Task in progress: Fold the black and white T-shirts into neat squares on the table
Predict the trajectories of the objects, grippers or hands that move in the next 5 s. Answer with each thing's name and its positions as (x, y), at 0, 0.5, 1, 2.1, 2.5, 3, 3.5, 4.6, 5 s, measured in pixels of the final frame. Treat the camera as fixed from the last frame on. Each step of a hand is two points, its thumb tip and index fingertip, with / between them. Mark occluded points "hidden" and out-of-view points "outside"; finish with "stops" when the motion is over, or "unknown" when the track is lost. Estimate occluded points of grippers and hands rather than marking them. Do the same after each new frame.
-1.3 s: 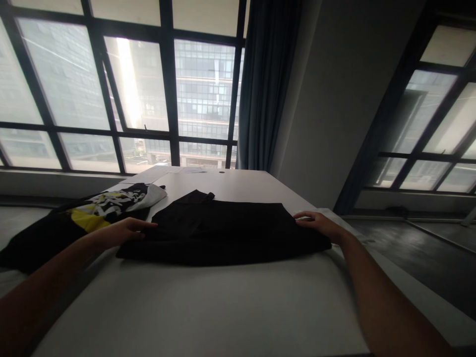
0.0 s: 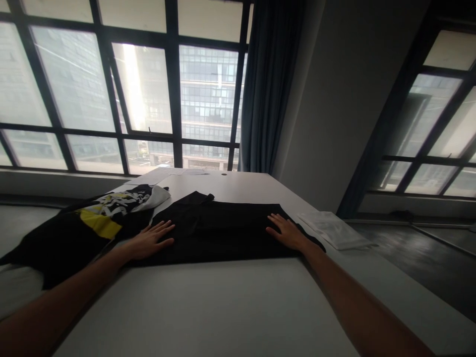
plain black T-shirt: (223, 231) (222, 232) (217, 265) (230, 229) (228, 235) (227, 238) (209, 246) (220, 243) (220, 242)
left hand: (173, 241)/(176, 226) (169, 238)/(171, 225) (176, 223)/(167, 229) (190, 188)/(190, 186) (168, 234)/(172, 233) (182, 232)/(184, 225) (178, 237)/(180, 225) (178, 250)/(185, 229) (169, 258)/(183, 228)
right hand: (266, 229)/(268, 218) (264, 233)/(264, 223) (270, 226)/(272, 227) (264, 231)/(265, 226) (268, 230)/(269, 225) (266, 232)/(266, 229) unknown

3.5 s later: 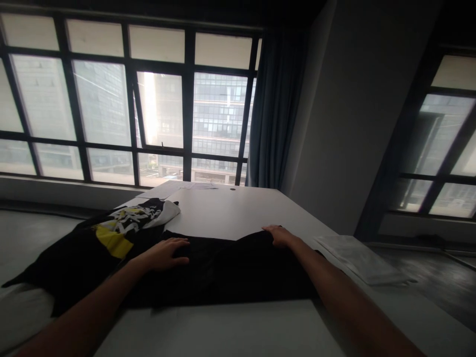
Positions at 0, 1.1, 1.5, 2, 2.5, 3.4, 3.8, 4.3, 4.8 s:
plain black T-shirt: (222, 271) (234, 268) (233, 266) (238, 269) (242, 268) (253, 283) (252, 282) (246, 289) (239, 275)
left hand: (190, 258)/(191, 244) (190, 275)/(196, 249) (179, 283)/(194, 248) (189, 259)/(189, 242) (187, 276)/(195, 250) (223, 261)/(221, 246) (238, 255)/(244, 245) (225, 258)/(229, 245) (221, 235)/(219, 231)

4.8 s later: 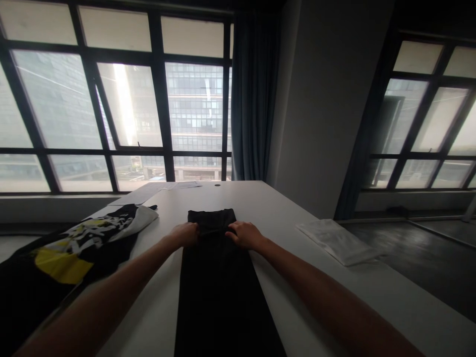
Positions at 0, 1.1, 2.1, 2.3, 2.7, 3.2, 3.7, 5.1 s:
plain black T-shirt: (220, 278) (214, 271) (218, 276) (217, 272) (221, 268) (217, 241) (213, 243) (209, 251)
left hand: (199, 238)/(199, 234) (206, 234)/(201, 224) (209, 252)/(203, 237) (208, 259)/(204, 242) (209, 266)/(209, 247) (209, 240)/(206, 229) (205, 277)/(209, 260) (191, 269)/(188, 275)
right hand: (224, 233)/(227, 229) (218, 226)/(225, 219) (218, 234)/(223, 226) (221, 253)/(226, 241) (227, 258)/(230, 244) (230, 248)/(229, 241) (229, 260)/(229, 245) (225, 280)/(222, 277)

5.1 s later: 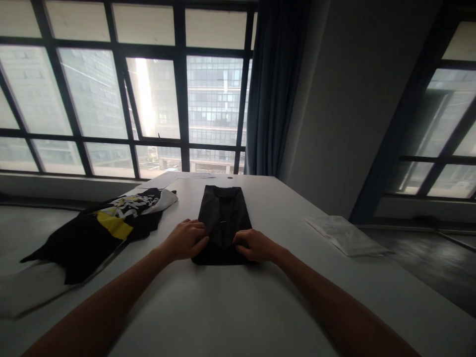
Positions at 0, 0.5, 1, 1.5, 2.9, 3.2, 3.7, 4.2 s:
plain black T-shirt: (225, 226) (226, 228) (227, 229) (229, 229) (224, 225) (224, 226) (226, 236) (228, 234)
left hand: (210, 237)/(207, 242) (210, 252)/(216, 240) (198, 242)/(207, 243) (203, 222)/(203, 223) (198, 242)/(197, 241) (206, 235)/(204, 233) (212, 244)/(213, 236) (195, 242)/(204, 235)
right hand: (237, 250)/(234, 248) (243, 243)/(237, 235) (258, 241)/(251, 242) (254, 230)/(254, 230) (245, 237)/(246, 229) (240, 233)/(240, 223) (235, 240)/(236, 227) (259, 238)/(250, 229)

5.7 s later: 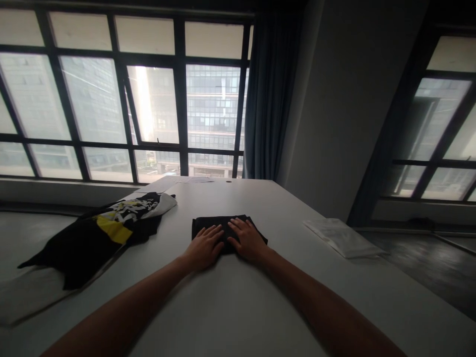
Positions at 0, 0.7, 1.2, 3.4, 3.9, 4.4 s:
plain black T-shirt: (227, 233) (228, 242) (239, 249) (289, 202) (303, 212) (303, 212)
left hand: (221, 241)/(223, 231) (214, 239)/(211, 240) (222, 244)/(221, 248) (224, 260)/(227, 245) (225, 260)/(226, 246) (186, 227)/(185, 213)
right hand: (230, 236)/(229, 224) (250, 230)/(255, 226) (249, 232)/(258, 228) (303, 214)/(303, 213) (301, 223)/(304, 221) (309, 224)/(311, 222)

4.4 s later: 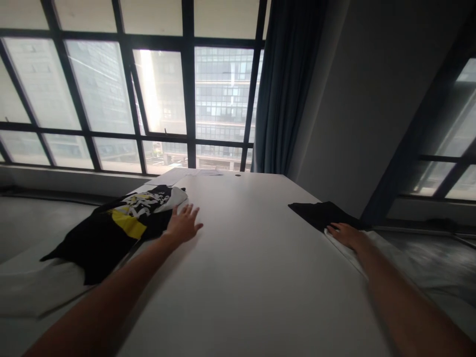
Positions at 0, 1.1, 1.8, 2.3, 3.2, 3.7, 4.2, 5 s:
black T-shirt with yellow and white print: (119, 226) (243, 259) (237, 226) (237, 225) (228, 259) (249, 234) (243, 244) (246, 257)
left hand: (201, 225)/(198, 211) (225, 272)/(236, 242) (196, 233)/(196, 218) (190, 226)/(184, 221) (154, 190)/(158, 198) (190, 201)/(186, 203) (166, 259)/(184, 231) (193, 307)/(231, 270)
right hand: (328, 225)/(330, 223) (267, 243)/(259, 234) (291, 230)/(295, 235) (295, 244)/(291, 230) (338, 224)/(323, 225) (294, 220)/(291, 218) (309, 256)/(300, 231) (298, 239)/(292, 228)

